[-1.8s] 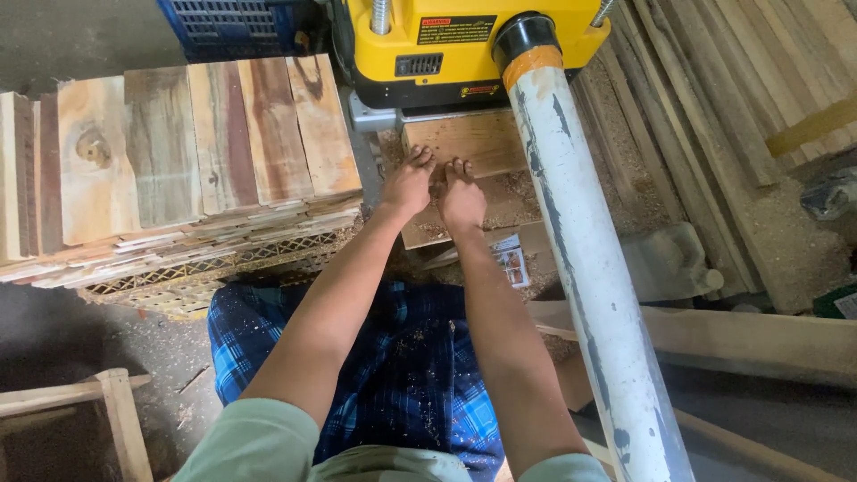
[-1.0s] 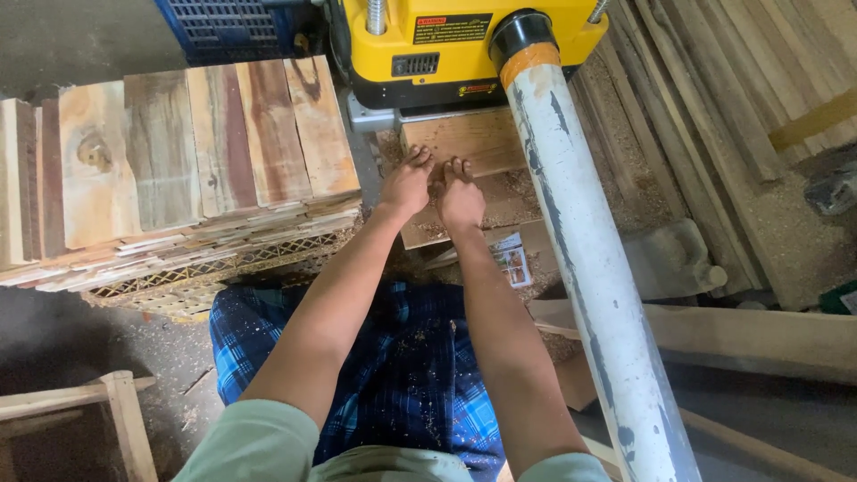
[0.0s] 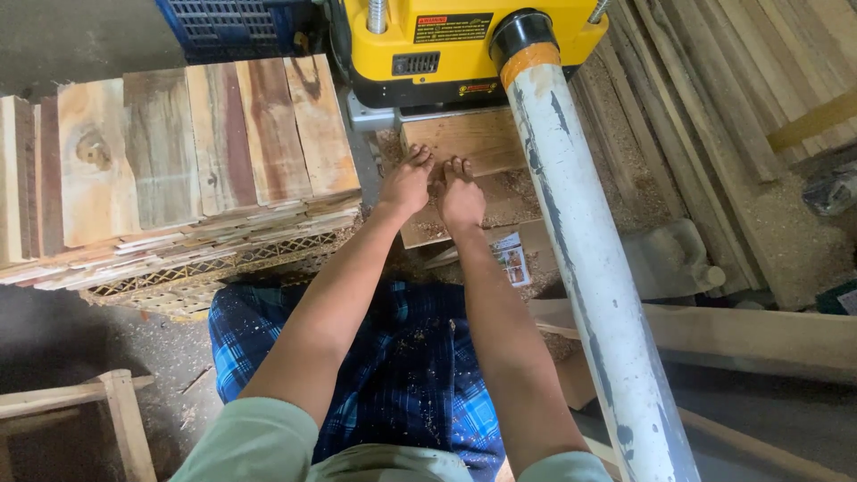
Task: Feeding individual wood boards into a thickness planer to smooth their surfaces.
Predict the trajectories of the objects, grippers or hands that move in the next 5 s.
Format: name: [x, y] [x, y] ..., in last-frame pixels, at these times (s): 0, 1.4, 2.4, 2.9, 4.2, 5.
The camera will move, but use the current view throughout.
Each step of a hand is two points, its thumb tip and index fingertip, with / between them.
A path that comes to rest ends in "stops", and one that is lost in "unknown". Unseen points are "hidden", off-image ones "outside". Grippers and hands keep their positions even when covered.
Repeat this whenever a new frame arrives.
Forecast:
pale wood board with swirled grain: hidden [448, 120] [459, 129] [443, 170] [425, 140] [168, 160]
left hand: [422, 186]/[432, 159] [422, 178]/[427, 172] [431, 157]/[426, 159] [412, 221]/[403, 214] [405, 183]/[400, 166] [163, 216]/[142, 199]
right hand: [437, 187]/[448, 168] [452, 167]/[454, 167] [467, 172]/[473, 173] [455, 229]/[459, 214] [449, 192]/[446, 178] [205, 201]/[217, 167]

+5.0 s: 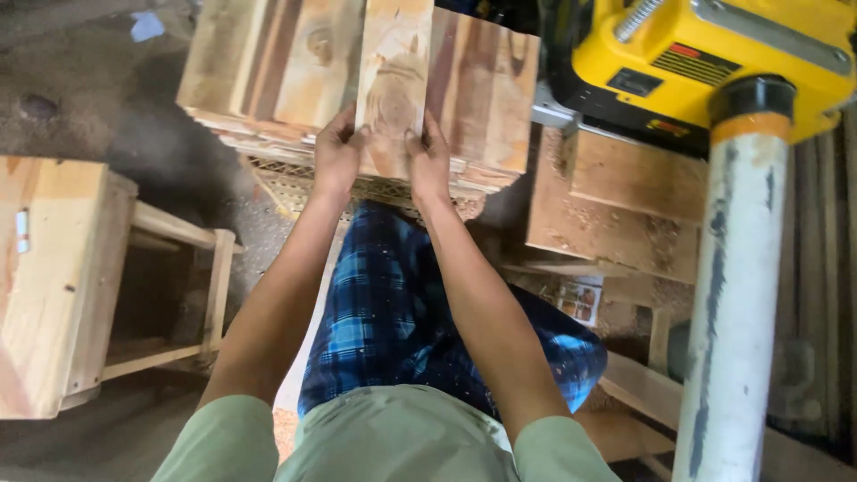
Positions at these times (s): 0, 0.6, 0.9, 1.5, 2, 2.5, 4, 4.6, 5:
pale wood board with swirled grain: [394, 78] [317, 52] [316, 50] [321, 43] stops
left hand: [367, 123]/[356, 101] [289, 73]/[281, 51] [321, 99]/[300, 55] [323, 94]/[302, 55] [338, 98]/[304, 49] [343, 105]/[304, 53] [335, 108]/[300, 50] [340, 107]/[304, 54] [334, 98]/[317, 61]
right hand: [405, 126]/[424, 101] [314, 127]/[339, 63] [314, 127]/[333, 77] [318, 126]/[328, 79] [337, 138]/[347, 77] [331, 136]/[344, 76] [333, 135]/[342, 78] [333, 137]/[343, 78] [344, 140]/[354, 88]

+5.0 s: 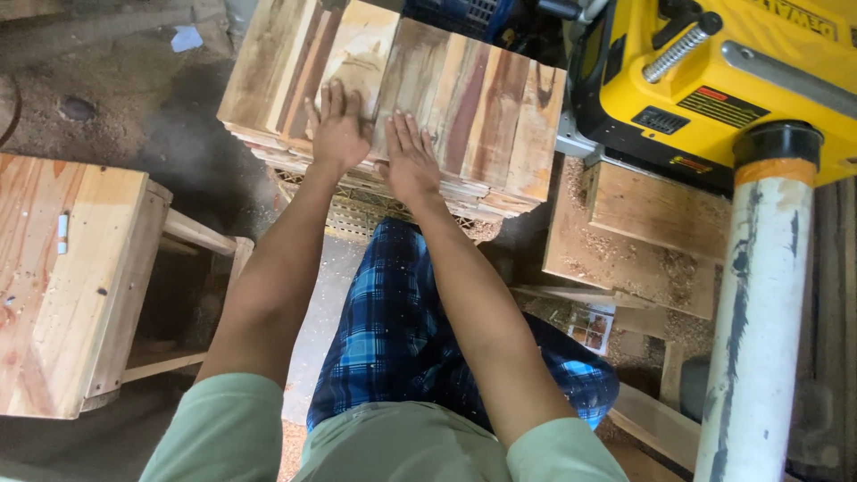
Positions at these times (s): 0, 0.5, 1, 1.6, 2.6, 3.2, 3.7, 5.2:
tan wood board with dark knot patch: hidden hidden hidden hidden [643, 179] [633, 172] [634, 176] [706, 207]
left hand: [370, 124]/[355, 88] [478, 159]/[468, 131] [598, 224]/[603, 196] [582, 236]/[610, 208] [612, 196]/[632, 187] [618, 210]/[621, 195] [612, 216]/[612, 205] [628, 232]/[638, 215]
right hand: [376, 164]/[389, 116] [484, 183]/[501, 156] [602, 235]/[641, 218] [603, 244]/[631, 220] [660, 201]/[681, 198] [632, 203]/[631, 199] [628, 214]/[632, 211] [680, 255]/[689, 242]

